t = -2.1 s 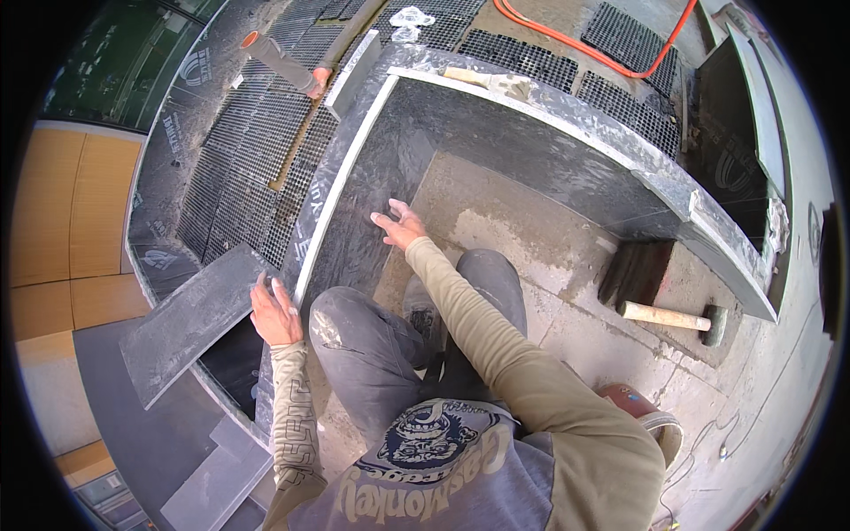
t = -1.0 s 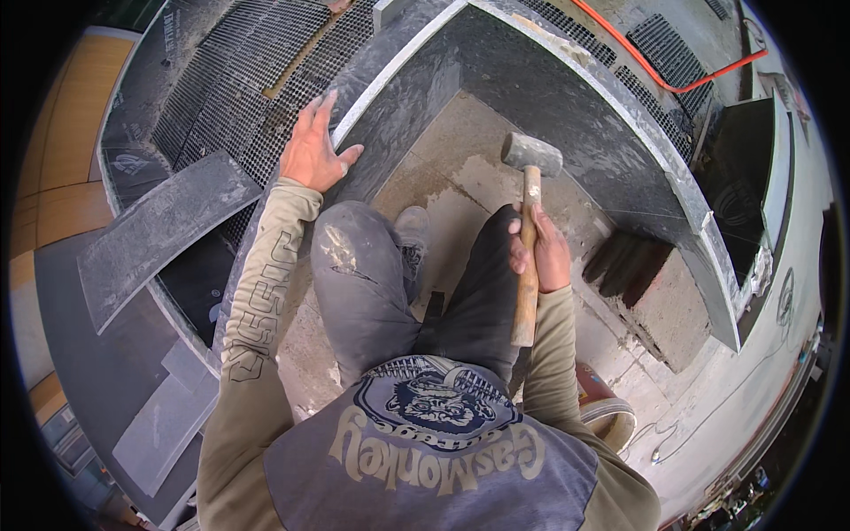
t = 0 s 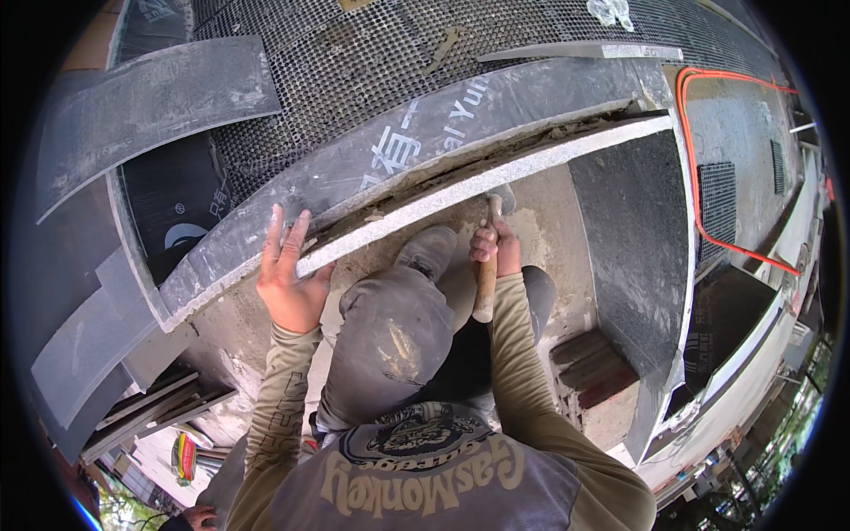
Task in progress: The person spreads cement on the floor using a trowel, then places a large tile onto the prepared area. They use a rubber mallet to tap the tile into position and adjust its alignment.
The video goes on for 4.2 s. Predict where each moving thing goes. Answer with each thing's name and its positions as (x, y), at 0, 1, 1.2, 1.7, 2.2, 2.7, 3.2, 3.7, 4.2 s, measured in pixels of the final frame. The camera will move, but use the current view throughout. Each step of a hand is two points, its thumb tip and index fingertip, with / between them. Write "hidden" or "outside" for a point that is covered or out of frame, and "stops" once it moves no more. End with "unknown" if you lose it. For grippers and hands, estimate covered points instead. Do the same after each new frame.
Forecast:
rubber mallet with wooden handle: (491, 239) (470, 207) (466, 218) (469, 220) (474, 206) (489, 230) (467, 208) (492, 236) (457, 212)
left hand: (333, 261)/(307, 213) (417, 206)/(440, 144) (433, 194)/(448, 146) (436, 195)/(450, 143) (433, 194)/(454, 142) (347, 247)/(321, 206) (356, 241)/(331, 207) (354, 239)/(322, 202) (349, 236)/(318, 193)
right hand: (495, 216)/(492, 226) (481, 195)/(476, 201) (479, 202)/(473, 205) (474, 207)/(473, 210) (474, 198)/(474, 202) (495, 212)/(488, 218) (472, 194)/(467, 201) (495, 214)/(495, 223) (464, 195)/(462, 201)

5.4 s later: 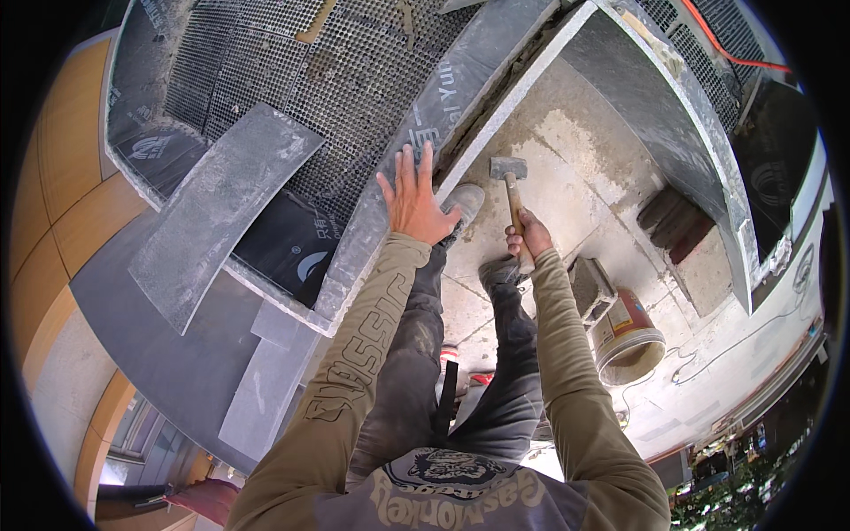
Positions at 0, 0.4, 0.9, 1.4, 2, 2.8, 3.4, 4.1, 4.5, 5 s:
rubber mallet with wooden handle: (514, 202) (477, 174) (514, 175) (521, 176) (537, 177) (551, 193) (542, 198) (509, 161) (497, 171) (510, 193)
left hand: (451, 203)/(424, 144) (440, 203)/(417, 153) (498, 118)/(510, 92) (487, 104)/(505, 81) (472, 109)/(501, 78) (492, 92)/(499, 77) (508, 72)/(524, 54) (522, 66)/(530, 8) (513, 62)/(519, 6) (507, 54)/(519, 4)
right hand: (522, 210)/(514, 210) (484, 177)/(478, 179) (510, 188)/(507, 179) (511, 186)/(514, 180) (517, 183)/(521, 180) (542, 205)/(545, 200) (532, 209)/(535, 202) (496, 184)/(516, 181) (480, 189)/(496, 180) (495, 214)/(496, 209)

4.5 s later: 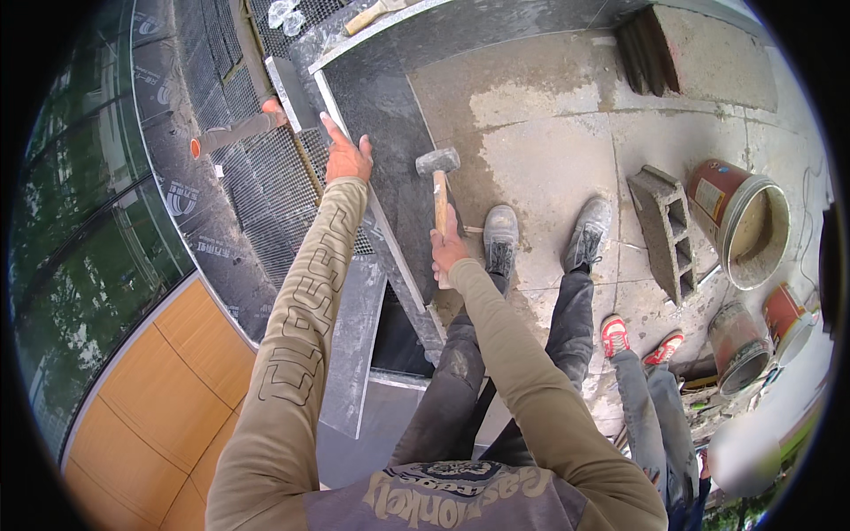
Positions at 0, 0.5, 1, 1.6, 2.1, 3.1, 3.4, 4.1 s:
rubber mallet with wooden handle: (440, 203) (477, 202) (556, 178) (569, 197) stops
rusty L-shaped metal square: hidden hidden hidden hidden (384, 515) (384, 515) (380, 498) (375, 484)
left hand: (366, 139)/(319, 117) (359, 137)/(319, 116) (355, 132)/(317, 112) (389, 232)/(381, 227) (431, 249)/(422, 246) (594, 430)/(594, 418) (655, 459)/(660, 446) (609, 491)/(614, 480)
right hand: (441, 226)/(459, 204) (483, 227)/(492, 219) (538, 237)/(541, 236) (592, 362)/(586, 355) (551, 501)/(553, 493) outside (379, 502)/(371, 500) (377, 489)/(366, 487)

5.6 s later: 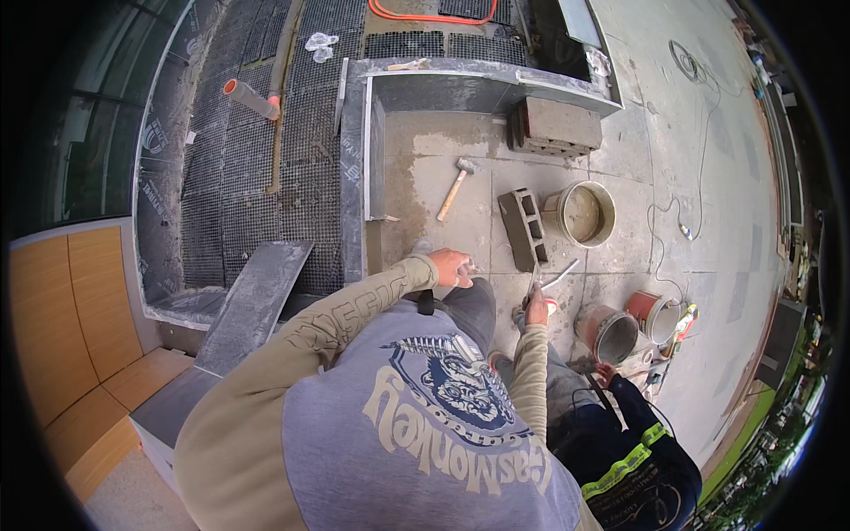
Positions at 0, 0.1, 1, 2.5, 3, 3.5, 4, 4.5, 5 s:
rusty L-shaped metal square: (535, 281) (517, 222) (398, 127) (379, 120) (379, 119) (379, 118) (370, 97) stops
left hand: (469, 284)/(468, 268) (470, 274)/(467, 249) (417, 139)/(413, 138) (418, 140)/(414, 128) (416, 139)/(412, 128) (418, 139)/(415, 129) (414, 134)/(412, 122) (412, 132)/(410, 119) (409, 129)/(408, 118)
right hand: (527, 294)/(532, 281) (510, 233)/(523, 218) (400, 124)/(400, 124) (379, 119)/(379, 120) (380, 119)/(380, 120) (380, 118)/(380, 120) (372, 101)/(371, 104) stops

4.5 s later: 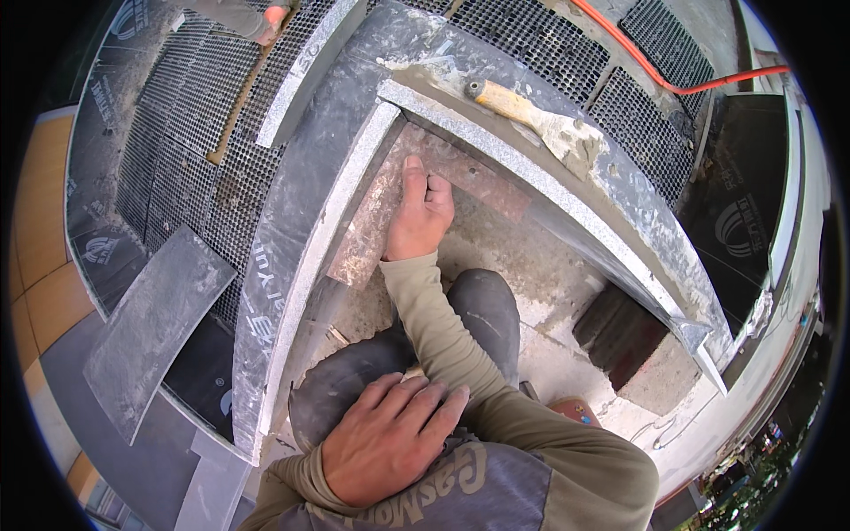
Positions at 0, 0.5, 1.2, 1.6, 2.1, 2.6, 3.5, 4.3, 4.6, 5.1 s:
rubber mallet with wooden handle: (432, 366) (432, 366) (432, 366) (432, 366) (432, 366) (473, 359) (470, 412) (533, 465) (372, 354) (425, 393)
rusty L-shaped metal square: (408, 159) (395, 152) (372, 176) (382, 178) (493, 256) (534, 362) stops
left hand: (436, 432)/(459, 389) (435, 427)/(458, 386) (442, 435)/(461, 398) (447, 442)/(466, 407) (315, 383)/(284, 356) (287, 356)/(267, 324) (357, 320)/(390, 290) (348, 245)/(365, 221) (353, 253)/(367, 233) (344, 261)/(369, 241)
right hand: (413, 164)/(404, 171) (410, 167)/(401, 180) (425, 153)/(405, 159) (426, 151)/(405, 162) (517, 220)/(500, 225) (475, 320)/(491, 325) (447, 373)/(435, 374) (499, 438)/(486, 432) (338, 367)/(340, 371) (388, 382)/(380, 382)

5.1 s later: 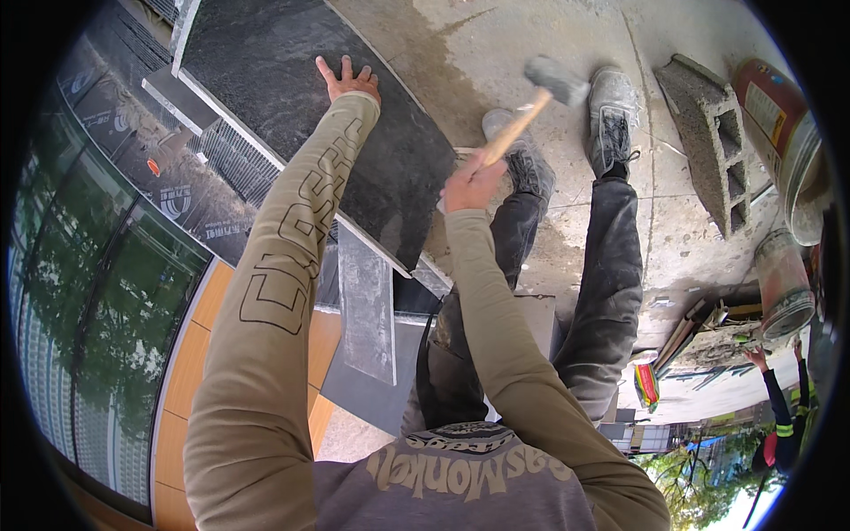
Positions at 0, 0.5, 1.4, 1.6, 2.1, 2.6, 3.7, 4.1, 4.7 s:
rubber mallet with wooden handle: (518, 126) (588, 122) (571, 85) (574, 76) (440, 156) (473, 253) (458, 241) (464, 251) (461, 254)
left hand: (369, 102)/(374, 73) (374, 106)/(379, 83) (349, 99)/(350, 79) (326, 79)/(319, 58) (314, 133)/(284, 97) (318, 155)/(268, 155) (323, 158)/(272, 158) (318, 155)/(267, 155) (317, 151)/(268, 150)
right hand: (483, 147)/(487, 154) (531, 143)/(530, 150) (564, 107)/(547, 123) (512, 101)/(510, 110) (438, 185)/(446, 194) (464, 260)/(464, 261) (469, 249)/(457, 255) (477, 255)/(468, 264) (477, 257)/(469, 267)

